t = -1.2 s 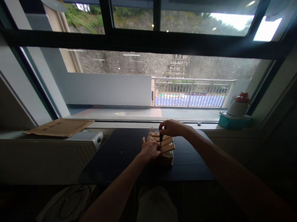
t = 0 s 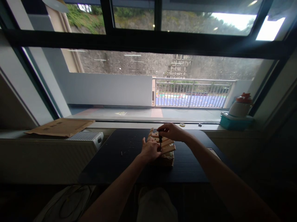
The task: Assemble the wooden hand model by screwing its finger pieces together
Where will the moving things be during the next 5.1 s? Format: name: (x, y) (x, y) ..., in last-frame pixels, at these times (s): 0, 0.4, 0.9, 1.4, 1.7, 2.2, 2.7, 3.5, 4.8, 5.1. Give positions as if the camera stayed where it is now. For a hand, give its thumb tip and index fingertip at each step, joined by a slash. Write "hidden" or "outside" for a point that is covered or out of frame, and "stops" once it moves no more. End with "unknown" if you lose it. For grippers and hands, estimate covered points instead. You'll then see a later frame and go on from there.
right hand: (160, 134)/(156, 132) (158, 133)/(158, 133) (161, 132)/(158, 131) (159, 132)/(160, 134) (159, 135)/(160, 135) (158, 133)/(160, 135) (161, 134)/(158, 134) (162, 133)/(159, 133) (160, 132)/(163, 135) (162, 133)/(160, 133)

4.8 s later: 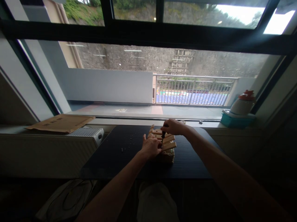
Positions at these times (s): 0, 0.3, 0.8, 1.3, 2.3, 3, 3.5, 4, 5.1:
small black-handled screwdriver: (163, 134) (163, 134) (163, 135) (163, 135) (163, 135) (163, 135) (164, 136) (169, 136) (174, 137)
left hand: (163, 149)/(162, 150) (163, 150)/(162, 150) (163, 150)/(162, 150) (163, 150)/(162, 150) (163, 150)/(162, 150) (162, 150)/(161, 150) (143, 137)/(145, 142) (151, 144)/(155, 141) unknown
right hand: (160, 129)/(164, 132) (162, 130)/(160, 130) (160, 129)/(163, 131) (162, 130)/(161, 131) (161, 128)/(163, 131) (161, 132)/(161, 128) (164, 134)/(163, 130) (168, 136)/(168, 133) (173, 136)/(174, 134)

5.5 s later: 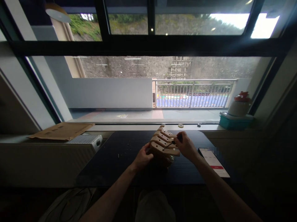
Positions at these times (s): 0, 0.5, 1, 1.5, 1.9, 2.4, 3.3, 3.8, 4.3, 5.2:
small black-handled screwdriver: (176, 139) (180, 155) (169, 164) (169, 166) (168, 167) (164, 164) (165, 163) (161, 159) (166, 159) (163, 161)
left hand: (157, 155)/(155, 144) (158, 150)/(160, 139) (156, 158)/(146, 141) (154, 155)/(146, 142) (152, 148)/(153, 144) (155, 143)/(157, 140) (155, 154)/(152, 145) (154, 155)/(150, 146) stops
right hand: (174, 138)/(176, 137) (177, 152)/(179, 151) (169, 166)/(167, 160) (168, 168)/(166, 162) (167, 169)/(165, 161) (164, 167)/(163, 160) (166, 164)/(164, 158) (163, 159)/(160, 156) (164, 159)/(163, 153) (164, 162)/(161, 157)

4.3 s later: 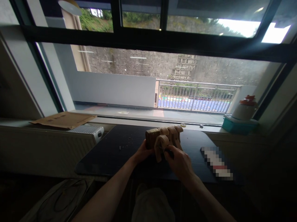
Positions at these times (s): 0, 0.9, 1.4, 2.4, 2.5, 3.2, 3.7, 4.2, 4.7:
right hand: (168, 153)/(166, 147) (167, 156)/(164, 151) (167, 154)/(165, 152) (167, 158)/(163, 152) (166, 158)/(162, 153) (165, 154)/(162, 148) (165, 155)/(162, 148) (166, 157)/(163, 151) (166, 159)/(163, 152)

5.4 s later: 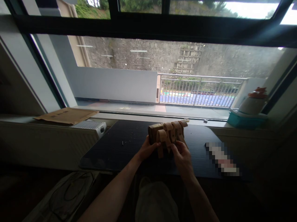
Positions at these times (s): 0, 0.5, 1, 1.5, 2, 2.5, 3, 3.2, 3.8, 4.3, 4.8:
small black-handled screwdriver: (177, 146) (178, 141) (177, 140) (179, 141) (175, 132) (174, 133) hidden hidden hidden hidden hidden
left hand: (160, 143)/(155, 135) (159, 144)/(155, 136) (159, 143)/(155, 136) (156, 142)/(156, 136) (156, 139)/(155, 135) (156, 139)/(155, 134) (156, 138)/(155, 135) (156, 138)/(155, 135) (156, 139)/(155, 135) (156, 140)/(154, 135) (158, 140)/(155, 134)
right hand: (173, 143)/(173, 142) (173, 138)/(176, 140) (171, 137)/(174, 140) (173, 138)/(176, 139) (170, 131)/(173, 132) (168, 131)/(172, 132) (166, 131)/(165, 131) (158, 135)/(159, 135) (160, 135)/(162, 135) (160, 136)/(162, 135) (162, 138)/(162, 136)

